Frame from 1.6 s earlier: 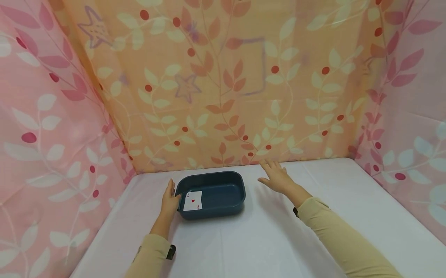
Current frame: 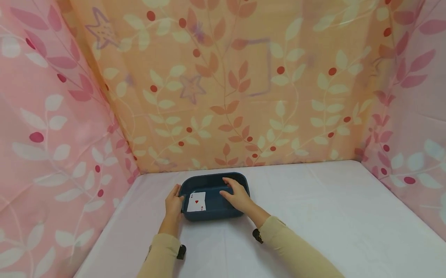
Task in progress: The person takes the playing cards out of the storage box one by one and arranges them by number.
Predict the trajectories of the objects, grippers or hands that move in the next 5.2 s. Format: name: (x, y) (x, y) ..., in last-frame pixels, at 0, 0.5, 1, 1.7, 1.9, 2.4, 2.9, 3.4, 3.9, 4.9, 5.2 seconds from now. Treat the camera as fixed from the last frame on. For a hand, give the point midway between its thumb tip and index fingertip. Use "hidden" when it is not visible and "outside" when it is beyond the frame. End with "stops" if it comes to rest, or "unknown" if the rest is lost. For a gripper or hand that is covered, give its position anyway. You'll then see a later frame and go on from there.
ace of hearts playing card: (197, 202) (197, 202) (197, 202) (194, 202) (194, 203) (193, 203) (194, 197) (207, 190) (221, 182) (240, 175) (243, 172)
right hand: (221, 186) (206, 190) (199, 198) (198, 203) (197, 203) (195, 202) (196, 191) (210, 183) (224, 177) (243, 168) (248, 167)

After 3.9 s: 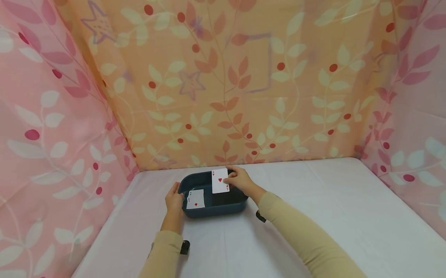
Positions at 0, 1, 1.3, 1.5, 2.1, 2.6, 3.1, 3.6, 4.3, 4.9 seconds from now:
ace of hearts playing card: (220, 180) (239, 172) (243, 170) (246, 169) (253, 168) (259, 171) (260, 175) (259, 180) stops
right hand: (224, 174) (243, 166) (247, 164) (250, 163) (258, 164) (265, 167) (265, 172) (266, 177) stops

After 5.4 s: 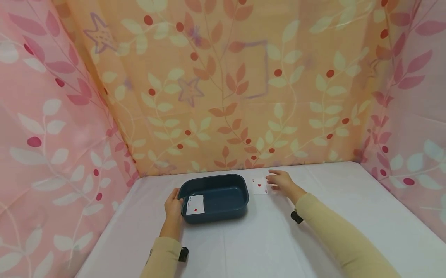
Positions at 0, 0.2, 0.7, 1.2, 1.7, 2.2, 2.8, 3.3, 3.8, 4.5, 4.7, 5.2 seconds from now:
right hand: (268, 175) (266, 174) (254, 173) (237, 178) (223, 184) (209, 192) (198, 204) (198, 205) (198, 209) (197, 208) (195, 206) (198, 199)

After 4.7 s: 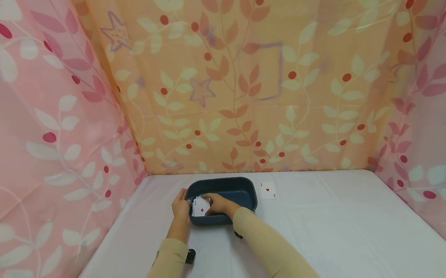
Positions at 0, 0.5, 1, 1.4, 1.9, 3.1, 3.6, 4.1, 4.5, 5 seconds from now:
ace of diamonds playing card: (202, 209) (205, 204) (215, 199) (226, 197) (235, 195) (253, 194) (263, 193) (272, 190) (279, 189) (286, 188)
right hand: (202, 208) (205, 200) (217, 194) (228, 192) (239, 190) (258, 190) (268, 189) (278, 187) (286, 186) (292, 186)

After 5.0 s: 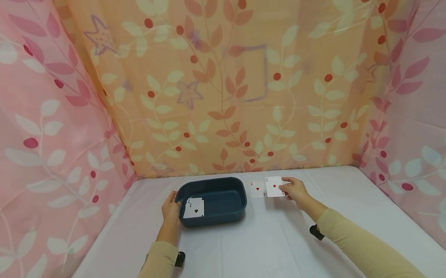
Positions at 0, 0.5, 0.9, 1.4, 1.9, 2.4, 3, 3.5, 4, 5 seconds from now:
right hand: (281, 184) (285, 184) (289, 186) (288, 187) (287, 188) (287, 188) (289, 188) (288, 183) (281, 184) (256, 187)

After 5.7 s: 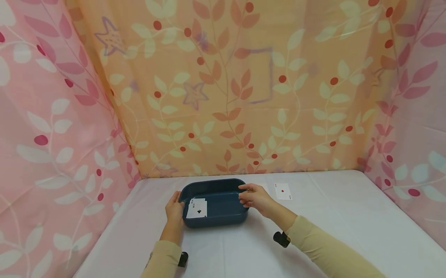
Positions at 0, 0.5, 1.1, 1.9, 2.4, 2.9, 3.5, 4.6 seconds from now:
ace of clubs playing card: (199, 211) (199, 211) (199, 211) (198, 211) (196, 212) (196, 212) (195, 207) (223, 196)
right hand: (238, 192) (225, 194) (211, 200) (202, 210) (199, 212) (200, 211) (198, 202) (228, 191)

